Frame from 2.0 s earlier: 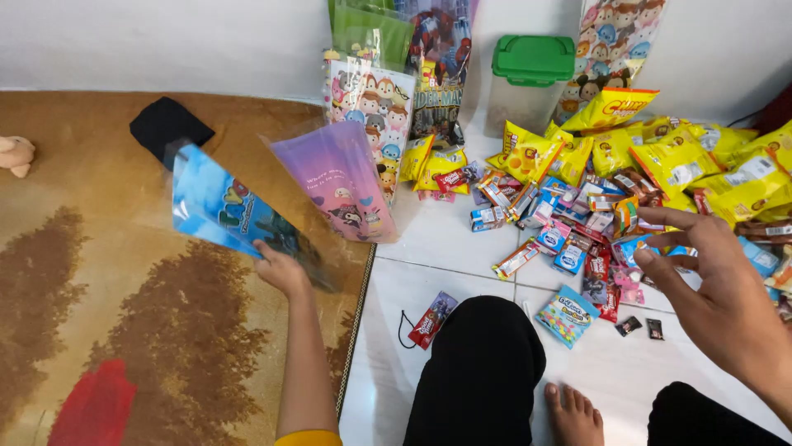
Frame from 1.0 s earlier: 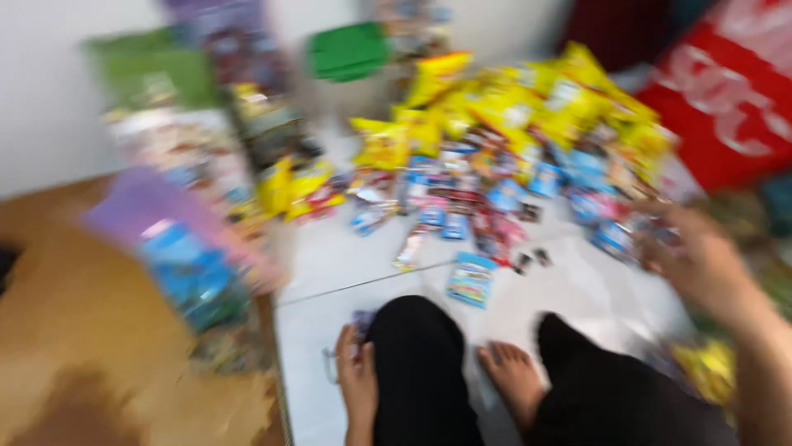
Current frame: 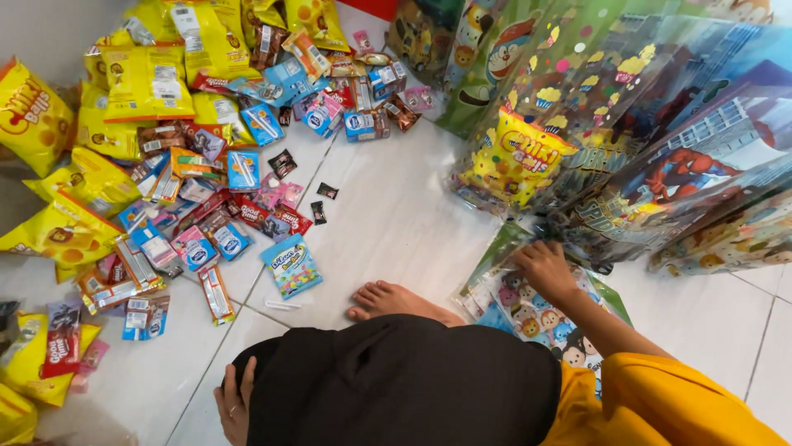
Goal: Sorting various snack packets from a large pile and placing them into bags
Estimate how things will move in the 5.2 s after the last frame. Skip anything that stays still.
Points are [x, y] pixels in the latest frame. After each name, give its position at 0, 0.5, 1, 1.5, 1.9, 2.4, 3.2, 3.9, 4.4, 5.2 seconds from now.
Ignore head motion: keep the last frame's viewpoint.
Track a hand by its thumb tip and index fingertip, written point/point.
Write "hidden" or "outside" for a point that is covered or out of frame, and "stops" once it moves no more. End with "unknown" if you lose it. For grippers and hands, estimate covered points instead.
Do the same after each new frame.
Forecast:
Disney Tsum Tsum gift bag: [542, 317] [542, 304] [232, 328] [214, 381] [225, 358] [266, 278] [225, 245] [245, 238] [240, 238] [265, 233]
left hand: [261, 378]/[251, 360] [252, 385]/[247, 362] [267, 380]/[247, 369] [274, 367]/[225, 351] [256, 363]/[256, 324] [241, 317]/[248, 306] [234, 303]/[237, 309] [230, 276]/[213, 269] [241, 289]/[224, 286] [319, 280]/[321, 284]
right hand: [518, 267]/[517, 260] [515, 232]/[512, 233] [272, 89]/[299, 100] outside [276, 373]/[268, 353] [340, 263]/[341, 246] [308, 228]/[317, 220] [315, 220]/[315, 218] [329, 239]/[339, 229] [339, 266]/[336, 253]

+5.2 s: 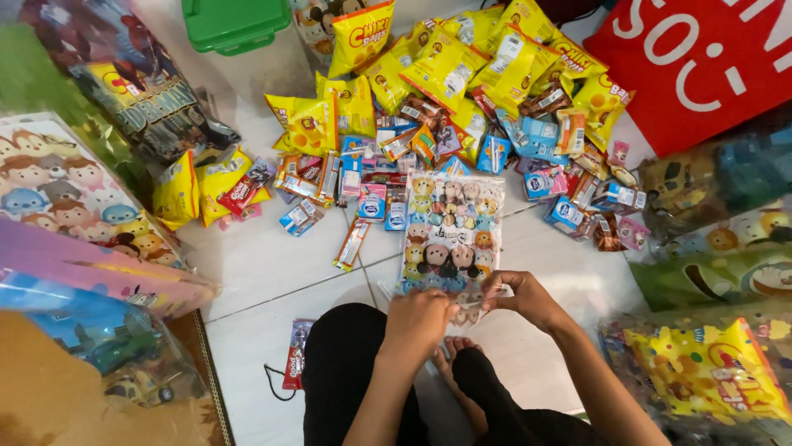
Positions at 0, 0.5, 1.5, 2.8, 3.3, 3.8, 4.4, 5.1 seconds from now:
Disney Tsum Tsum gift bag: [452, 242] [451, 252] [450, 209] [437, 216] [435, 219] [428, 219] [439, 213] [435, 213]
small blue milk carton: [567, 217] [567, 217] [557, 222] [438, 289] [434, 288] [443, 287] stops
brown snack packet: [606, 232] [606, 232] [606, 232] [606, 232] [606, 232] [606, 232] [570, 234] [514, 238]
left hand: [453, 309]/[447, 310] [431, 348]/[448, 332] [417, 295]/[434, 267] [429, 307]/[439, 260] [425, 299]/[430, 253] [421, 297]/[429, 267] [427, 287]/[436, 262] [430, 292]/[437, 263]
right hand: [477, 312]/[482, 300] [479, 335]/[470, 308] [558, 246]/[573, 209] [467, 286]/[451, 274] [455, 284]/[442, 265] [493, 249]/[477, 230] [585, 242]/[603, 216] [514, 245]/[515, 234]

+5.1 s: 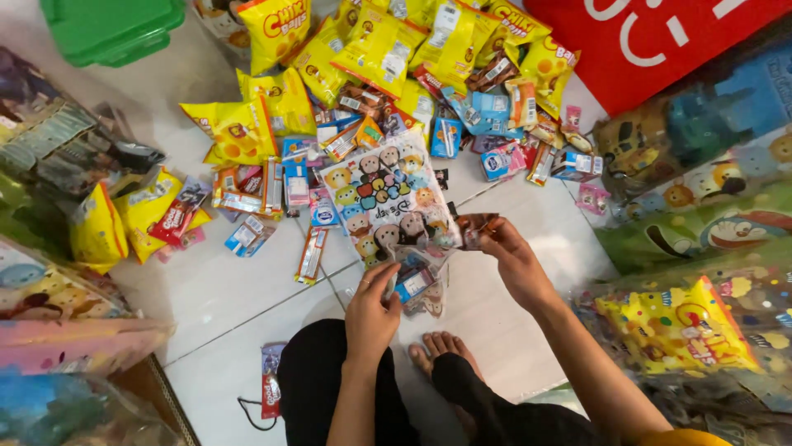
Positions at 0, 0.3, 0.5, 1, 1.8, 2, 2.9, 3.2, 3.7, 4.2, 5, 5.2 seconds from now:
brown snack packet: [476, 230] [416, 276] [414, 274] [411, 269] [407, 262] stops
orange wafer bar: [542, 164] [542, 164] [542, 164] [542, 164] [542, 164] [540, 177] [461, 247] [405, 270] [408, 267] [404, 271] [417, 271] [417, 271]
right hand: [477, 236]/[478, 225] [410, 294]/[411, 276] [412, 266]/[413, 266] [412, 271]/[402, 273] [528, 196]/[533, 162] [521, 217]/[529, 190] [458, 261]/[460, 241] [411, 278]/[411, 264] [426, 257]/[422, 259] [426, 267]/[412, 258] [538, 163]/[532, 143] [532, 156]/[522, 142]

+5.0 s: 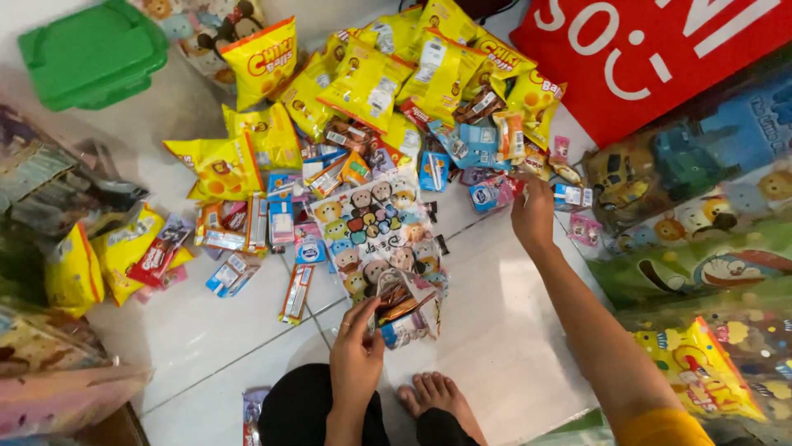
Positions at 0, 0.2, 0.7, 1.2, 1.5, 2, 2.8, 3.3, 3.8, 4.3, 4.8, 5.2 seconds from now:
red and purple Good Time cookie packet: [515, 185] [515, 183] [499, 192] [435, 253] [379, 316] [397, 292] [398, 290] [398, 290] [398, 290] [398, 290] [398, 290] hidden
yellow Chiki Balls bag: [536, 103] [536, 103] [536, 103] [536, 103] [536, 103] [536, 103] [536, 103] [536, 103] [536, 103] [534, 101] [563, 85] [491, 160]
right hand: [524, 196]/[517, 177] [519, 187]/[508, 173] [502, 194]/[510, 188] [436, 279]/[435, 266] [406, 304]/[397, 300] [423, 296]/[418, 299] [460, 288]/[451, 276] [474, 233]/[465, 224] [508, 177]/[515, 165] [538, 100]/[564, 109] [545, 97]/[568, 89] [497, 168]/[492, 150]

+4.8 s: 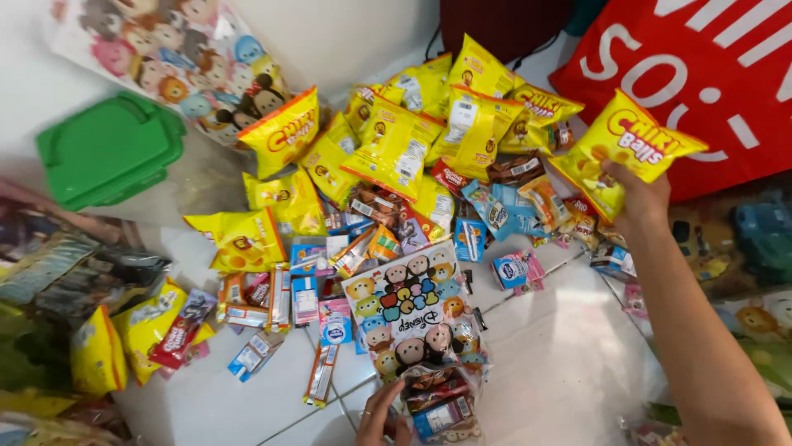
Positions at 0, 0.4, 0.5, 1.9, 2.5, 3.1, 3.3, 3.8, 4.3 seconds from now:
Disney Tsum Tsum gift bag: [415, 320] [413, 317] [402, 322] [419, 305] [415, 330] outside outside outside outside
yellow Chiki Balls bag: [622, 151] [544, 260] [490, 330] [453, 396] [442, 435] outside hidden hidden hidden
left hand: [401, 415]/[404, 381] [404, 434]/[403, 394] [404, 442]/[400, 408] [405, 445]/[401, 406] outside/[382, 423] outside outside unknown
right hand: [600, 164]/[627, 152] [554, 276]/[544, 243] [514, 338]/[486, 315] [498, 401]/[491, 368] outside/[472, 403] outside outside outside outside

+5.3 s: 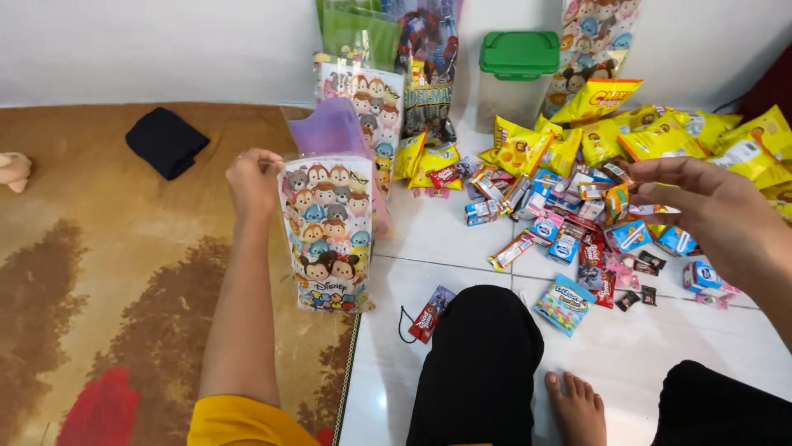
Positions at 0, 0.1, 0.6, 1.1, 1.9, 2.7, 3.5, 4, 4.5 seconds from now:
red and purple Good Time cookie packet: [431, 315] [431, 315] [431, 315] [433, 313] [432, 299] [429, 292] [481, 262] stops
left hand: [277, 164]/[280, 163] [280, 162]/[284, 160] [327, 204]/[323, 190] [429, 336]/[419, 302] [424, 319]/[418, 300] [418, 317]/[408, 299] [484, 304]/[500, 301] [487, 322]/[500, 314] [491, 326]/[505, 314]
right hand: [639, 193]/[634, 177] [637, 194]/[631, 178] [633, 200]/[627, 186] [639, 202]/[632, 186] [692, 187]/[684, 168] outside outside outside outside

